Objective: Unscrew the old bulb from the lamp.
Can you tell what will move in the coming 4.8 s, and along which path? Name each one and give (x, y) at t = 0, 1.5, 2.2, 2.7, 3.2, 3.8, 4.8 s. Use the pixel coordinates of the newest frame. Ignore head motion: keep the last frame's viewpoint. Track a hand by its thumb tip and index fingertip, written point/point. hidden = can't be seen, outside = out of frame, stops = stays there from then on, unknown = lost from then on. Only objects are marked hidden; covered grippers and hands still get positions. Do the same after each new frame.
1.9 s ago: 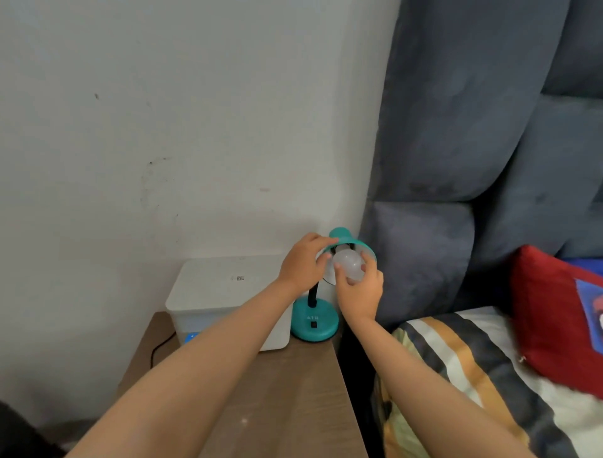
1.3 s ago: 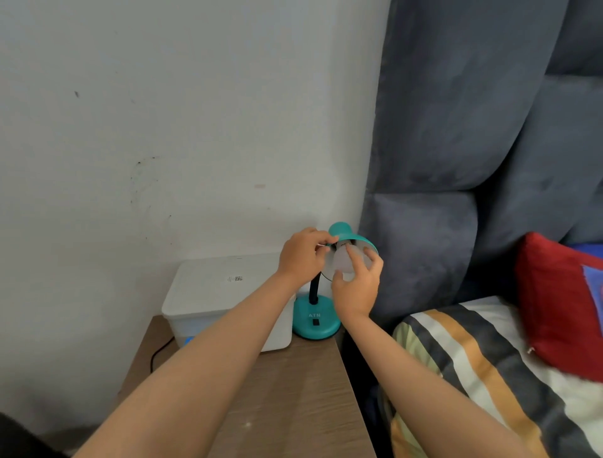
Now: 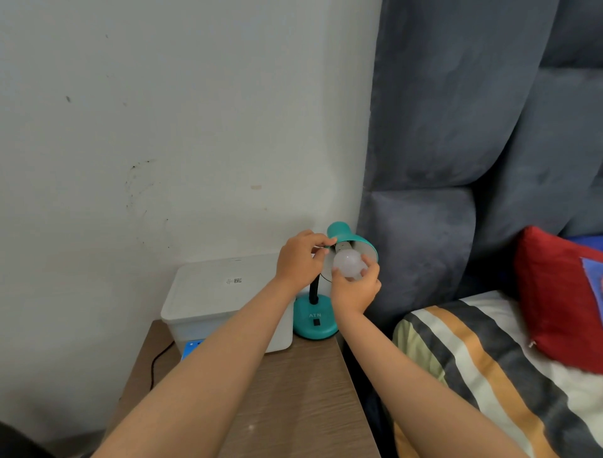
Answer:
white light bulb: (348, 262) (348, 261) (348, 262) (348, 261) (350, 260) (345, 262) (306, 335)
left hand: (325, 249)/(334, 240) (326, 250)/(335, 242) (326, 251)/(334, 242) (326, 250)/(335, 243) (327, 250)/(335, 243) (327, 250)/(335, 242) (256, 324)/(254, 305)
right hand: (334, 268)/(361, 256) (339, 260)/(362, 261) (337, 266)/(360, 260) (346, 258)/(363, 263) (341, 260)/(358, 255) (342, 261)/(361, 264) (300, 334)/(317, 328)

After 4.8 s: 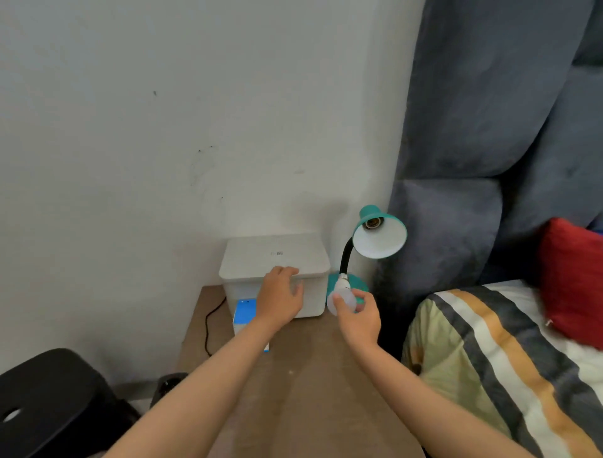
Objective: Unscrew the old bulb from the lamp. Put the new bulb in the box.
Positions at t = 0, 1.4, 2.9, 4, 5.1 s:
white light bulb: (342, 297) (299, 340) stops
white light bulb: hidden hidden (251, 313) (250, 316) (276, 315)
blue and white bulb carton: (246, 319) (252, 322) (249, 323) (250, 334) (250, 333)
left hand: (299, 285)/(297, 271) (251, 318)/(239, 313) (253, 318)/(239, 296) (253, 334)/(239, 295) (251, 333)/(234, 301)
right hand: (337, 295)/(351, 292) (263, 327)/(264, 313) (261, 325)/(263, 296) (244, 323)/(256, 303) (257, 315)/(261, 309)

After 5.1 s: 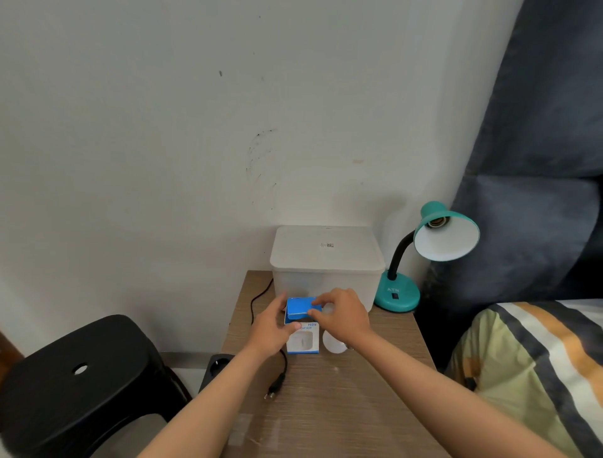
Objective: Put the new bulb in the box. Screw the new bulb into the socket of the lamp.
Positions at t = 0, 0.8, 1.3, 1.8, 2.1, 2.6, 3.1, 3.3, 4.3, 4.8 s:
white light bulb: (327, 310) (335, 328) (368, 297) (461, 265) (461, 249) (448, 242) (443, 240) (445, 240) stops
blue and white bulb carton: (302, 326) (304, 326) (314, 329) (313, 299) stops
left hand: (300, 325)/(284, 290) (301, 323)/(293, 300) (321, 307)/(310, 281) (417, 258)/(415, 236) (434, 228)/(444, 212) (427, 222)/(437, 217) (427, 223)/(436, 223) stops
right hand: (308, 307)/(311, 301) (318, 309)/(321, 305) (368, 292)/(370, 277) (452, 264)/(475, 256) (448, 252)/(474, 241) (437, 248)/(458, 231) (432, 247)/(458, 234) (436, 244)/(459, 233) (445, 237)/(463, 239) (437, 241)/(463, 239)

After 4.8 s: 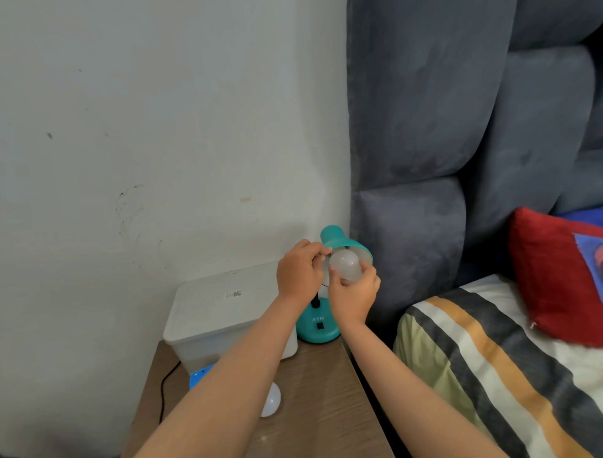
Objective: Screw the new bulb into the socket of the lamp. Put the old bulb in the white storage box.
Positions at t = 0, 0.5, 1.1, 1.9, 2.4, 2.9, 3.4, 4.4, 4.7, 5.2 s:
left hand: (320, 254)/(328, 253) (319, 254)/(326, 254) (321, 255)/(330, 250) (320, 257)/(330, 252) (322, 258)/(331, 254) (321, 258)/(331, 254) (319, 257)/(330, 252) (247, 313)/(237, 296) (217, 327)/(177, 309) (205, 333)/(184, 315)
right hand: (332, 268)/(357, 258) (330, 275)/(353, 254) (335, 269)/(357, 254) (335, 265)/(358, 260) (338, 263)/(357, 267) (332, 271)/(360, 256) (331, 272)/(352, 252) (288, 308)/(296, 300) (245, 326)/(278, 278) (241, 326)/(266, 302)

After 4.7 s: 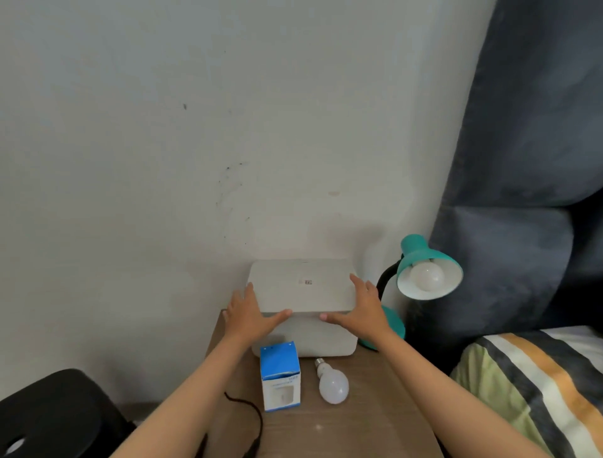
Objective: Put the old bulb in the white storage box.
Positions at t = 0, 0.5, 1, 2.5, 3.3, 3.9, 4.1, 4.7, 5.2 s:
white light bulb: (332, 382) (332, 382) (332, 382) (332, 382) (332, 382) (333, 375) (342, 323) (311, 280) (312, 279)
white storage box lid: (302, 285) (302, 284) (299, 284) (349, 406) outside stops
left hand: (293, 309)/(254, 284) (283, 313)/(259, 291) (275, 305)/(252, 289) outside/(264, 437) (302, 399)/(279, 366) (275, 310)/(235, 294) (278, 309)/(238, 291) (282, 303)/(236, 292) (282, 304)/(237, 294)
right hand: (319, 315)/(352, 276) (315, 314)/(337, 297) (311, 307)/(337, 287) outside/(426, 436) (332, 444)/(349, 399) (330, 393)/(332, 364) (339, 339)/(345, 313) (312, 285)/(315, 269) (318, 288)/(324, 267)

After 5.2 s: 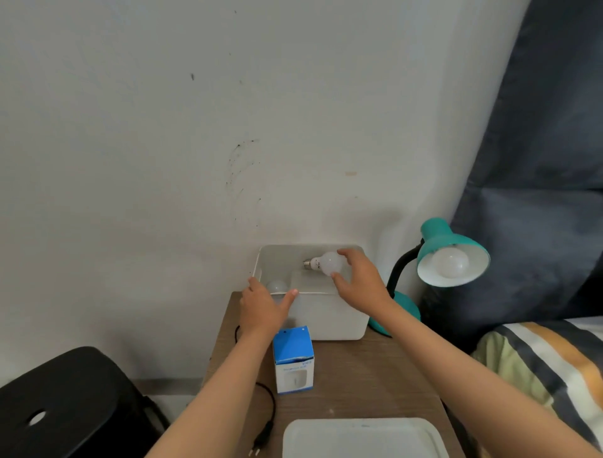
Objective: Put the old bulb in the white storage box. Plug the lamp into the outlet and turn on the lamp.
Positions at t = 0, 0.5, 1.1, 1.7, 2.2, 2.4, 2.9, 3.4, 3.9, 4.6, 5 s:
white storage box lid: (364, 440) (364, 440) (360, 457) (318, 283) (312, 266) (312, 265) (312, 267) (313, 268) (314, 269) (313, 270) (314, 276)
left hand: (296, 289)/(249, 278) (312, 367)/(275, 338) outside (297, 319)/(268, 309) (293, 280)/(272, 282) (295, 279)/(272, 277) (297, 282)/(273, 274) (297, 285)/(271, 272) (299, 287)/(273, 272) (297, 287)/(273, 267) (232, 422)/(207, 389)
right hand: (333, 272)/(340, 251) (393, 437)/(396, 402) outside (362, 315)/(372, 289) (340, 278)/(345, 268) (341, 277)/(345, 265) (340, 281)/(345, 269) (340, 281)/(345, 269) (334, 273)/(340, 254) (335, 270)/(347, 274) (275, 420)/(270, 406)

